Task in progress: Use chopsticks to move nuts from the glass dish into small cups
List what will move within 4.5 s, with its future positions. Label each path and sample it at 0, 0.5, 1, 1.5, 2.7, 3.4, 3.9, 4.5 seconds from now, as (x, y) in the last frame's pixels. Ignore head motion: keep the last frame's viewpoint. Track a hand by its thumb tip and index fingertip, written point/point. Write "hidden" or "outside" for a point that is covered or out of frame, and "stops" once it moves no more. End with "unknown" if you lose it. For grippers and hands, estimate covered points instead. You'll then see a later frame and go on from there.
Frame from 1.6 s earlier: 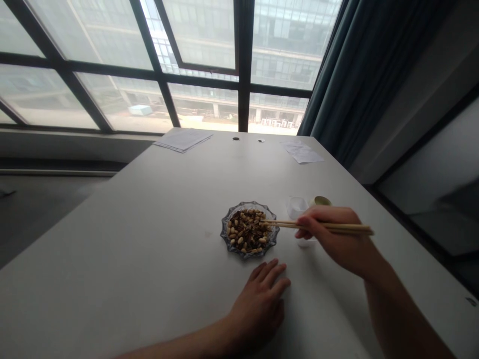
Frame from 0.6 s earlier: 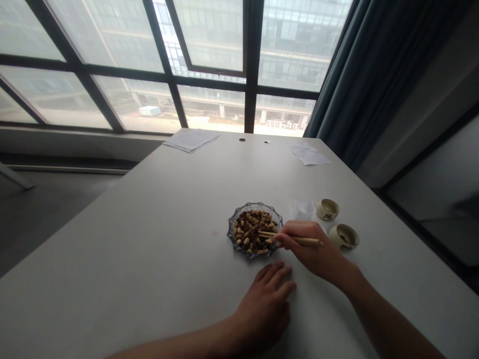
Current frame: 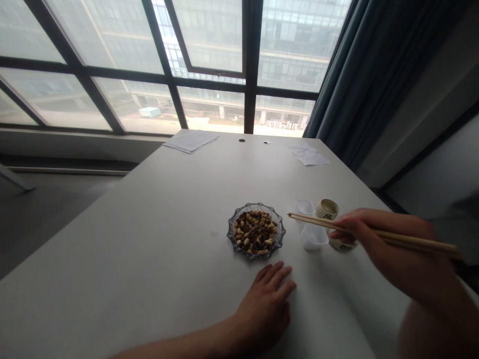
pair of wooden chopsticks: (363, 230) (386, 219) (384, 215) (290, 234) (288, 234) (417, 221) (372, 214) (295, 237)
right hand: (342, 220)/(337, 228) (363, 207)/(366, 217) (357, 201)/(354, 211) (275, 230)/(280, 243) (275, 229)/(278, 241) (386, 204)/(388, 216) (352, 204)/(355, 214) (282, 236)/(284, 247)

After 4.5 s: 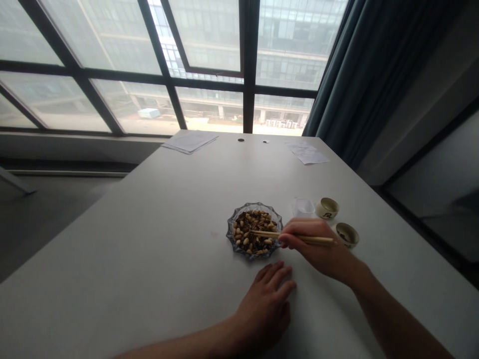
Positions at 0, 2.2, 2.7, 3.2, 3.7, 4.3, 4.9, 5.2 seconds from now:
pair of wooden chopsticks: (293, 237) (416, 218) (390, 214) (304, 237) (286, 237) (285, 234) (285, 233) (287, 231)
right hand: (281, 236)/(282, 247) (384, 205)/(390, 216) (363, 200)/(368, 214) (287, 235)/(290, 248) (272, 238)/(275, 246) (269, 231)/(273, 238) (272, 228)/(275, 239) (274, 226)/(276, 235)

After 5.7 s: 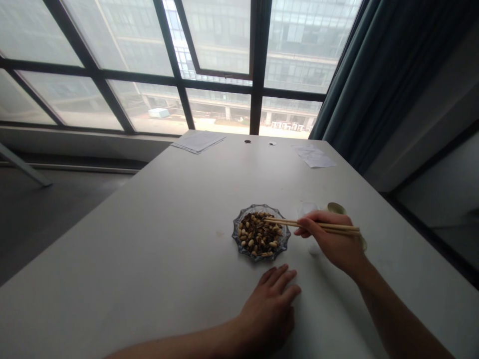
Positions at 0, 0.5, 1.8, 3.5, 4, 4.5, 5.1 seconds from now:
pair of wooden chopsticks: (313, 225) (441, 224) (292, 240) hidden (381, 224) (402, 219) (322, 233)
small dark nut: (266, 219) (359, 214) hidden hidden hidden hidden hidden
right hand: (299, 218)/(299, 225) (428, 217)/(431, 221) (278, 239)/(281, 247) unknown

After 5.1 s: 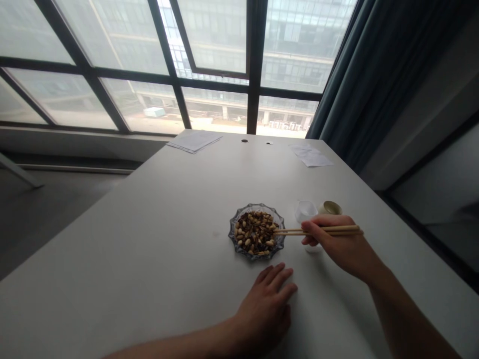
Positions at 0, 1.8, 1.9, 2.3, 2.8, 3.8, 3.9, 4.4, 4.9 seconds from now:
pair of wooden chopsticks: (317, 231) hidden hidden (398, 221) (334, 237) (300, 235) (300, 236) (301, 239) (300, 240)

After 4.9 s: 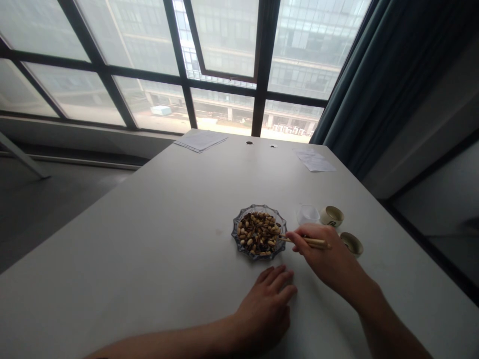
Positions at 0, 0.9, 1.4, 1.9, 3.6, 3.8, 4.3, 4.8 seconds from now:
pair of wooden chopsticks: (303, 241) (304, 242) (306, 237) (307, 234) hidden (380, 228) (408, 229) (308, 247)

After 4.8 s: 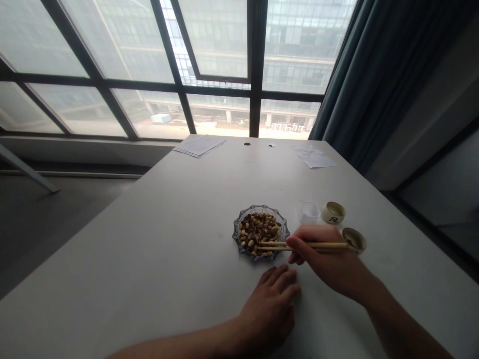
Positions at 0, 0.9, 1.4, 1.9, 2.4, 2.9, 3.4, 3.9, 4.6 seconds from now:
pair of wooden chopsticks: (305, 246) (295, 247) (356, 231) (397, 223) (386, 216) (336, 233) (291, 250) (312, 244) (381, 225)
small dark nut: hidden hidden (287, 224) (354, 236) hidden hidden hidden hidden hidden
right hand: (286, 239)/(293, 259) (278, 241)/(285, 260) (331, 218)/(329, 228) (370, 210)/(374, 219) (361, 205)/(365, 214) (317, 226)/(316, 238) (275, 250)/(280, 263) (296, 237)/(296, 252) (357, 215)/(366, 230)

